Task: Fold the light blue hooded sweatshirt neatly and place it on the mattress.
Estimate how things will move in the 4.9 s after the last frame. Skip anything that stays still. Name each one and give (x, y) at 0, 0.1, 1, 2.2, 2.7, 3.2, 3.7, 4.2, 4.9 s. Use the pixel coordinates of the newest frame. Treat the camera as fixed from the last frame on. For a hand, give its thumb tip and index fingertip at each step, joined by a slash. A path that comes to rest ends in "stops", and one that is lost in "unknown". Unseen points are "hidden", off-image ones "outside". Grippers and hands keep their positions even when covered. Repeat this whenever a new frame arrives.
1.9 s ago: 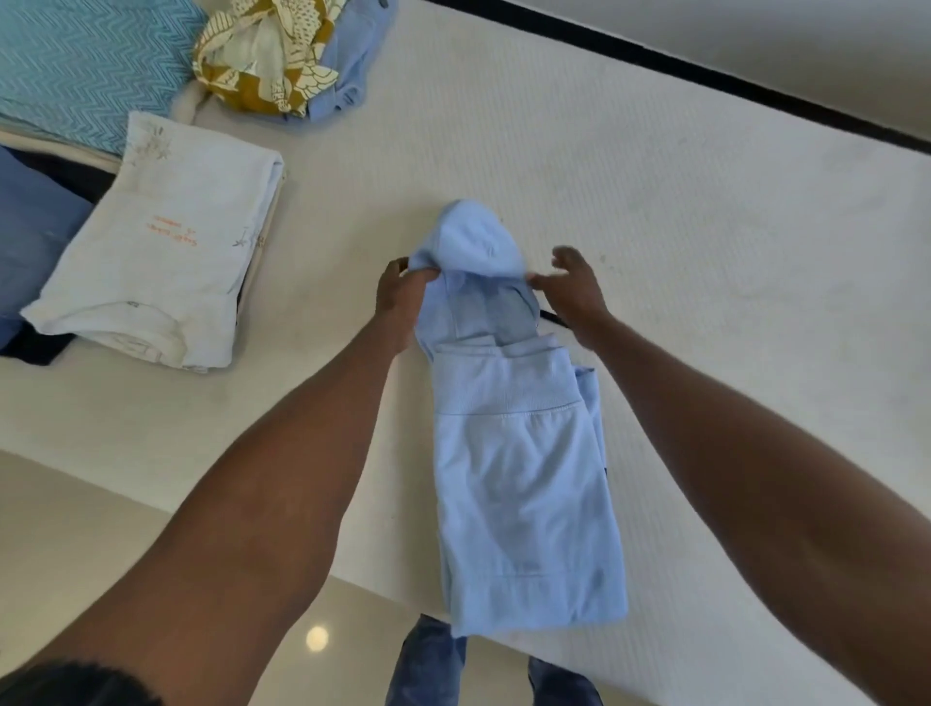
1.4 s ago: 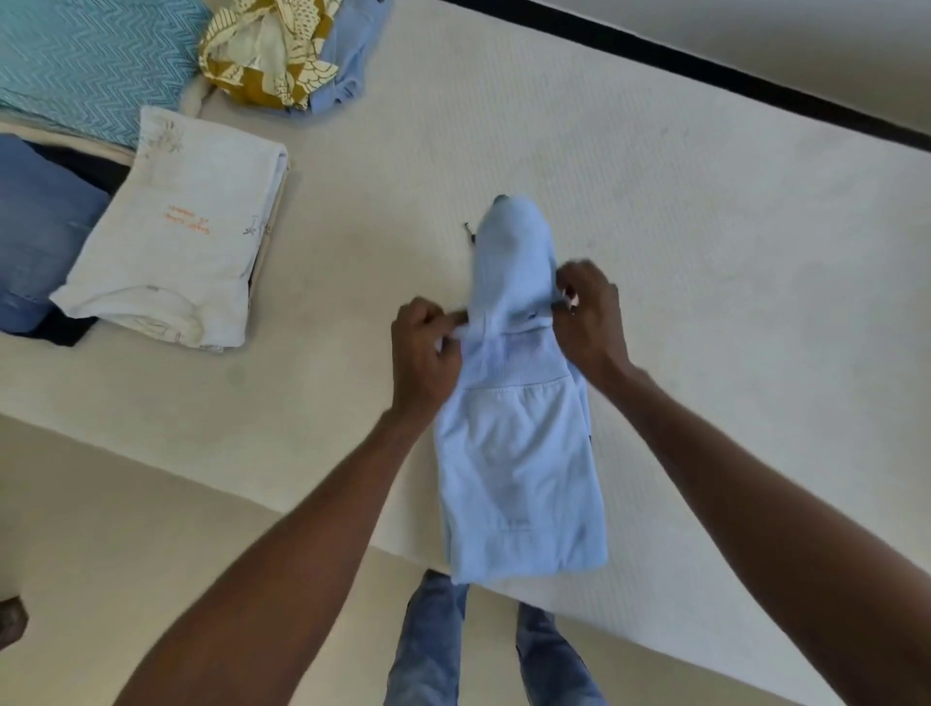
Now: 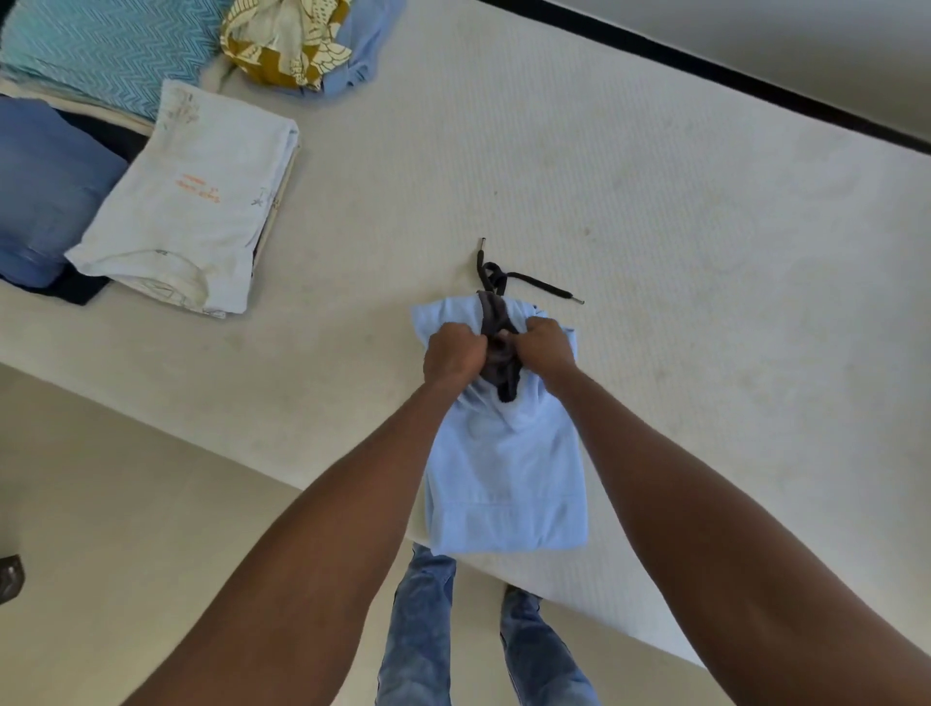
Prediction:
light blue Levi's hoodie: (505, 429) (504, 422) (503, 433) (561, 385) (588, 373) (570, 384) (320, 557) outside (138, 145)
left hand: (475, 335)/(477, 357) (435, 311)/(437, 328) (443, 403)/(413, 414) (646, 384)/(637, 343) (563, 310)/(521, 295) (556, 342)/(552, 339) (286, 426)/(340, 384) outside (123, 101)/(139, 114)
right hand: (501, 331)/(520, 344) (521, 309)/(546, 333) (573, 395)/(587, 383) (621, 323)/(599, 311) (629, 334)/(651, 344) (611, 345)/(614, 348) (468, 443)/(477, 426) outside/(64, 310) (221, 127)/(247, 145)

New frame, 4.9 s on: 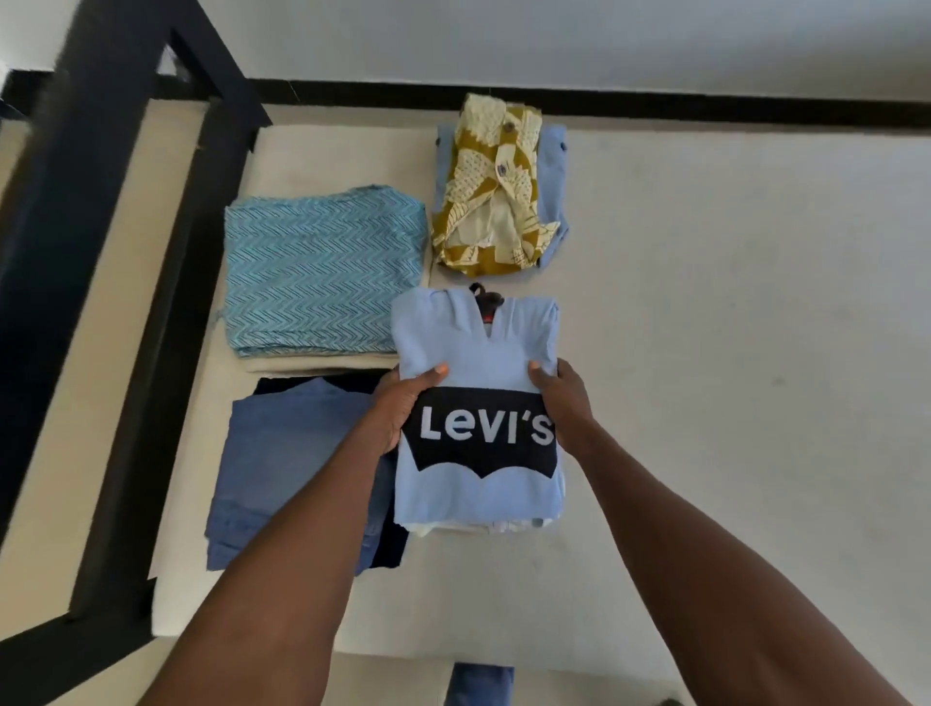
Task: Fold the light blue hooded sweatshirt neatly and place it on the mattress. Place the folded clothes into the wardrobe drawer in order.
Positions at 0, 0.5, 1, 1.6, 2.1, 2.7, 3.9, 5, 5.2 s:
left hand: (447, 373)/(441, 372) (480, 408)/(458, 362) (470, 407)/(448, 363) outside unknown
right hand: (529, 362)/(533, 363) (488, 405)/(508, 364) (501, 421)/(521, 381) outside unknown

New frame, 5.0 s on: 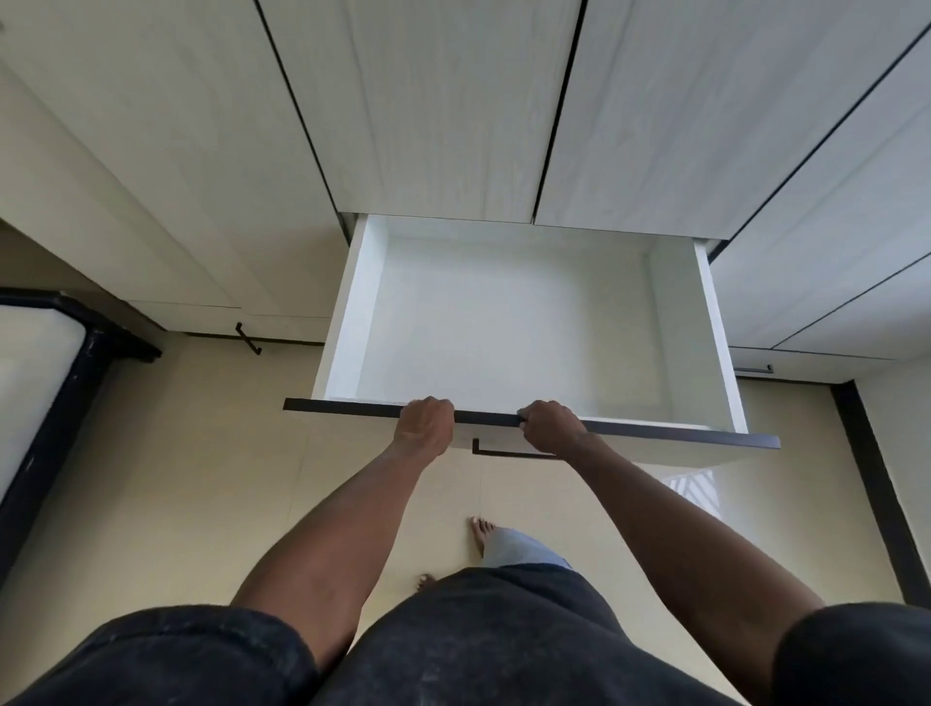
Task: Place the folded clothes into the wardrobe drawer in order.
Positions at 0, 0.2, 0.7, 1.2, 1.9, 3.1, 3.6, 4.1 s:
wardrobe drawer with black handle: (524, 434) (520, 445) (485, 447) stops
left hand: (432, 421)/(440, 419) (423, 432)/(434, 435) (331, 445)/(317, 412) outside outside outside outside outside
right hand: (531, 424)/(525, 429) (532, 442)/(528, 444) (382, 406)/(366, 393) outside outside outside outside outside

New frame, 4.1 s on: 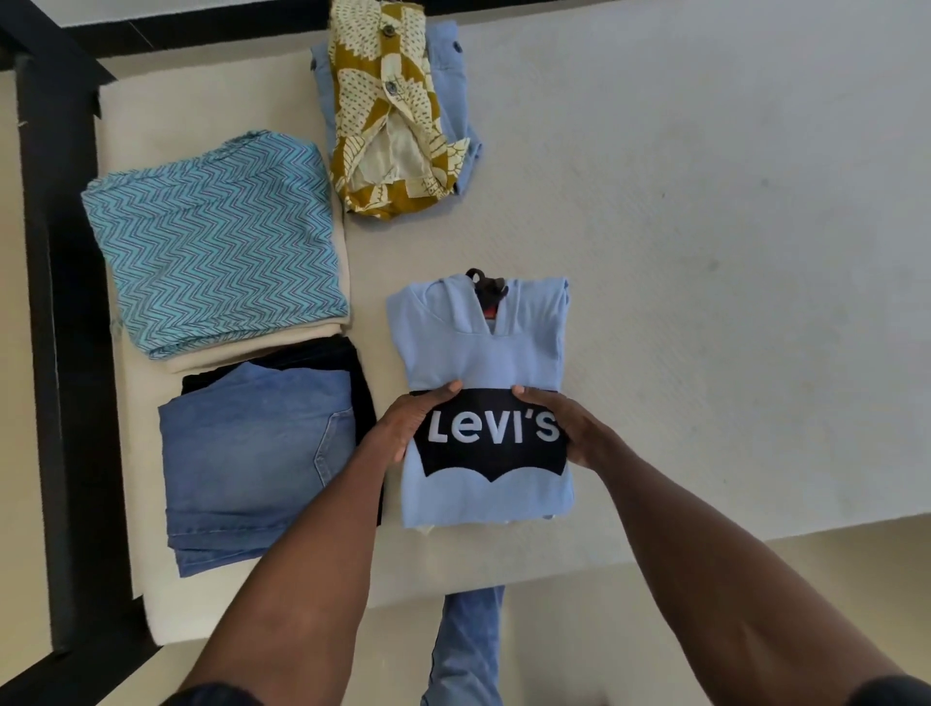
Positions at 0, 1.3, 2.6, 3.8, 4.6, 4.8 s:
light blue Levi's hoodie: (486, 405) outside outside outside stops

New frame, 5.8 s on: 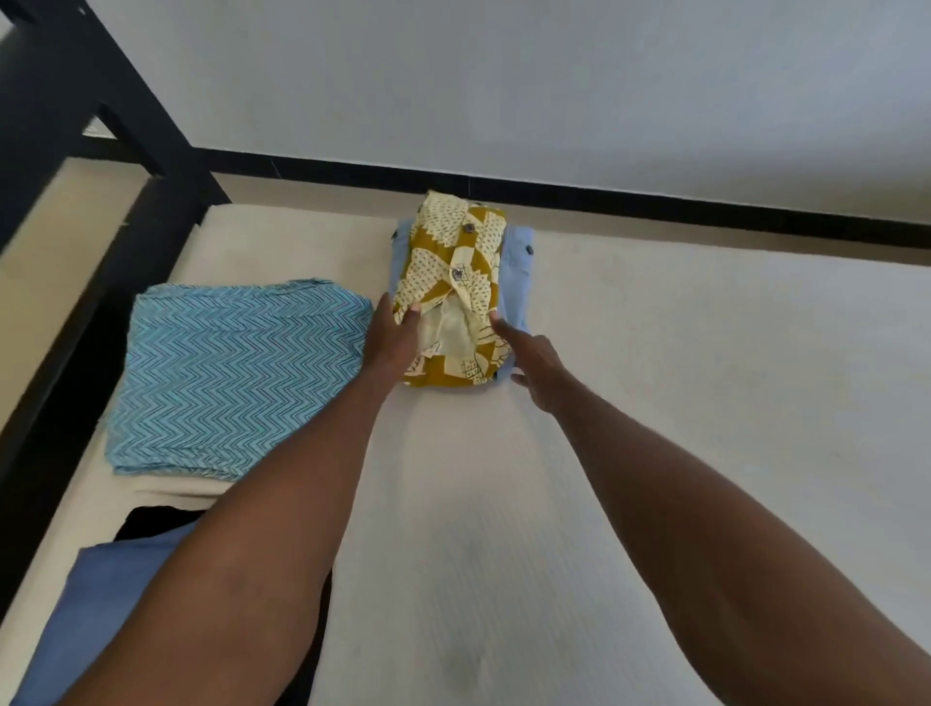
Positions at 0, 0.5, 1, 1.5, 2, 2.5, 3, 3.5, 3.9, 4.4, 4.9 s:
folded yellow patterned and blue shirt stack: (458, 291) (467, 327) (467, 322) (493, 435) outside hidden hidden hidden hidden hidden hidden
left hand: (417, 304)/(394, 298) (443, 364)/(425, 351) (462, 315)/(401, 315) (499, 432)/(468, 426) outside unknown
right hand: (485, 316)/(500, 343) (491, 386)/(493, 378) (476, 315)/(500, 325) (513, 442)/(531, 445) outside unknown

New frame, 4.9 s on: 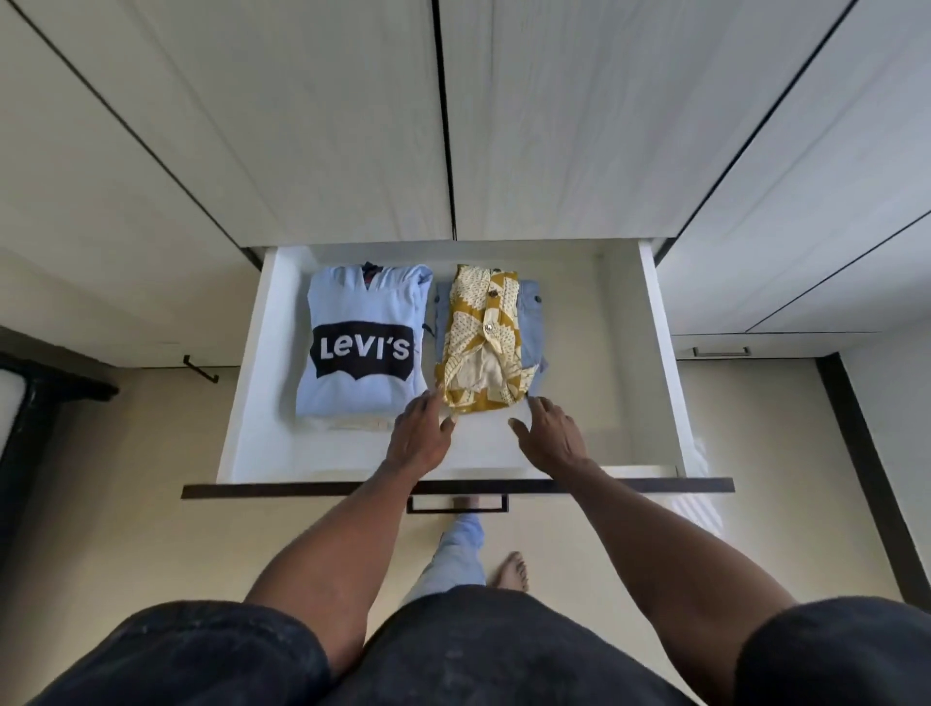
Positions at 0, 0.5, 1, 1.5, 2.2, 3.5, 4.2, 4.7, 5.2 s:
wardrobe drawer with black handle: (458, 493) (463, 498) (460, 410) (463, 286) (455, 271) stops
wardrobe drawer with black handle: (465, 326) (465, 326) (465, 326) (465, 326) (465, 326) (465, 326) (457, 320) (462, 339) (462, 434)
left hand: (450, 416)/(436, 396) (463, 501)/(442, 449) (456, 402)/(425, 400) (450, 322)/(434, 274) (429, 295)/(423, 256) (265, 535)/(272, 508) (438, 353)/(438, 322) (443, 369)/(447, 347) (401, 466)/(408, 440)
right hand: (514, 421)/(528, 406) (491, 505)/(501, 457) (497, 419)/(516, 378) (499, 322)/(499, 283) (492, 311)/(500, 278) (346, 510)/(339, 510) (459, 348)/(463, 326) (458, 348)/(463, 348) (442, 453)/(443, 431)

